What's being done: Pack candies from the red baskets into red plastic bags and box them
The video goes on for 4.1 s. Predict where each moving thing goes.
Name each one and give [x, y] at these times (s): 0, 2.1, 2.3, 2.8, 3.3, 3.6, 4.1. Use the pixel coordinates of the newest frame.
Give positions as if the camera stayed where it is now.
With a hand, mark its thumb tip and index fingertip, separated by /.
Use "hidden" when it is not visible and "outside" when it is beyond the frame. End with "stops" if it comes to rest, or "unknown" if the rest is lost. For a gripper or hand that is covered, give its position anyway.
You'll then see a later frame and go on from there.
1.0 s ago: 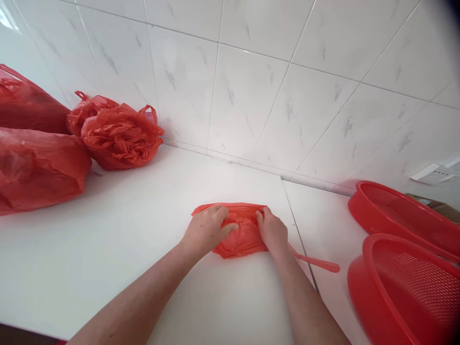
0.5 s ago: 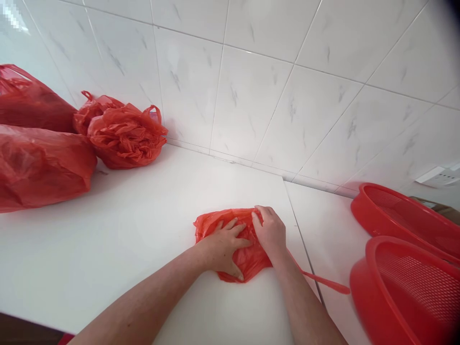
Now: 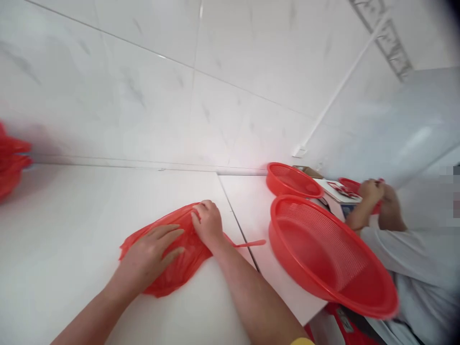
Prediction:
small red plastic bag: [176, 251] [175, 241] [174, 242] [172, 246] stops
red plastic basket: [293, 183] hidden [243, 188] [236, 191] stops
red plastic basket: [331, 255] [331, 255] [331, 255] [331, 255] [337, 260] [322, 217] [296, 182]
left hand: [178, 247]/[184, 232] [139, 222]/[141, 222] stops

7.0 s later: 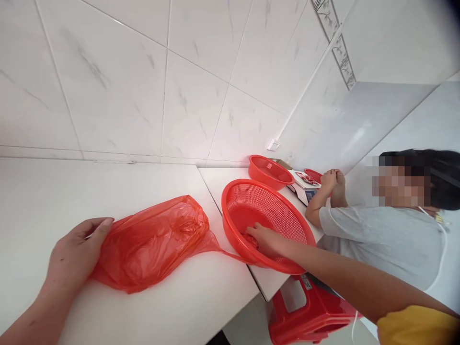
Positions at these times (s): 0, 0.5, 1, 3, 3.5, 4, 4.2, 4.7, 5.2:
small red plastic bag: [151, 244] [158, 243] [161, 246] [162, 242] [161, 240] [149, 250] [154, 244] [160, 240] [160, 222]
red and gold candy packets: hidden hidden hidden [153, 240] [153, 240] [153, 240] [153, 240] [153, 240] [154, 230]
left hand: [112, 220]/[113, 224] [113, 222]/[115, 225] [121, 232]/[121, 222] [111, 226]/[113, 224] [103, 227]/[106, 225] [101, 228]/[105, 226] [103, 227]/[107, 225] [110, 231]/[103, 231] [100, 209]/[89, 205]

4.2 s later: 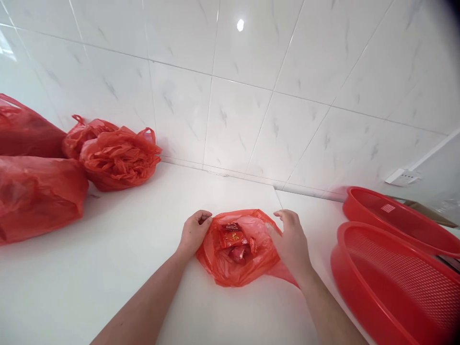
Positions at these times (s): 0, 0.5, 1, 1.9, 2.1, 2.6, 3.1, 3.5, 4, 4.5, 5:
small red plastic bag: [237, 248] [242, 248] [247, 232] [229, 209] [231, 207] [237, 212] [224, 209] [236, 223] [242, 224] [237, 221] [242, 229]
red and gold candy packets: [234, 245] [234, 245] [238, 236] hidden hidden hidden hidden hidden hidden hidden hidden
left hand: [212, 219]/[213, 218] [216, 224]/[210, 221] [216, 207]/[209, 201] [190, 168]/[184, 160] [187, 192]/[184, 187] [221, 206]/[222, 205] [203, 202]/[204, 199] [211, 207]/[215, 201] [212, 207]/[216, 207] [209, 205]/[213, 204] [221, 213]/[222, 211]
right hand: [269, 225]/[272, 218] [283, 237]/[274, 228] [296, 224]/[291, 219] [288, 213]/[292, 210] [267, 226]/[270, 222] [256, 205]/[253, 200] [296, 209]/[280, 205] [270, 210]/[258, 211] [277, 209]/[273, 208] [279, 208]/[272, 205] [283, 205]/[277, 204]

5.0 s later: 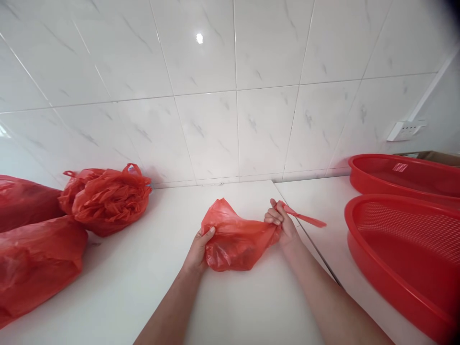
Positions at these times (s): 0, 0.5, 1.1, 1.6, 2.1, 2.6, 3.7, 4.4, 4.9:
small red plastic bag: [236, 242] [228, 248] [224, 250] [224, 255] [228, 261] [234, 263] [238, 265] [241, 237] [246, 229]
left hand: [215, 229]/[217, 226] [212, 230]/[216, 226] [214, 228]/[214, 224] [217, 231]/[218, 224] [227, 239]/[227, 235] [236, 239]/[231, 227] [235, 239]/[233, 247] [216, 230]/[217, 234] [211, 225]/[206, 223]
right hand: [278, 201]/[272, 202] [253, 211]/[244, 217] [242, 218]/[238, 232] [229, 227]/[231, 247] [228, 239]/[234, 239] [231, 228]/[236, 229] [245, 234]/[237, 228] [267, 212]/[262, 210] [271, 212]/[265, 211]

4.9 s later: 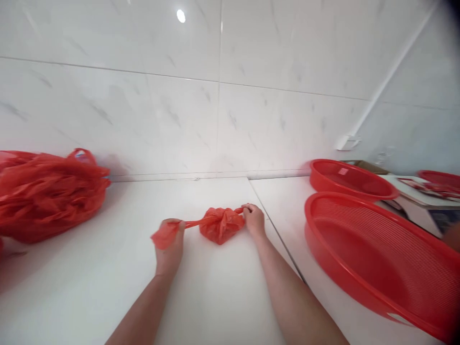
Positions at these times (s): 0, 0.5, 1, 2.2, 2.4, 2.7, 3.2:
small red plastic bag: [221, 225] [208, 237] [177, 242] hidden hidden hidden hidden
left hand: [185, 222]/[180, 221] [210, 237]/[211, 223] [169, 250]/[172, 241] unknown
right hand: [246, 208]/[241, 207] [211, 228]/[207, 218] [220, 225]/[217, 220] [218, 231]/[216, 228] stops

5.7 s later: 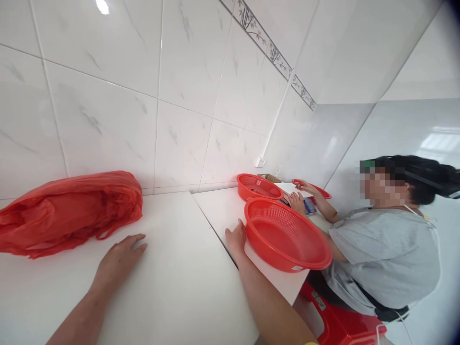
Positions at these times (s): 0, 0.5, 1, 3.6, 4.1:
red plastic basket: [259, 188] [259, 188] hidden hidden [237, 216]
right hand: [229, 230]/[240, 219] [226, 194]/[229, 195] unknown

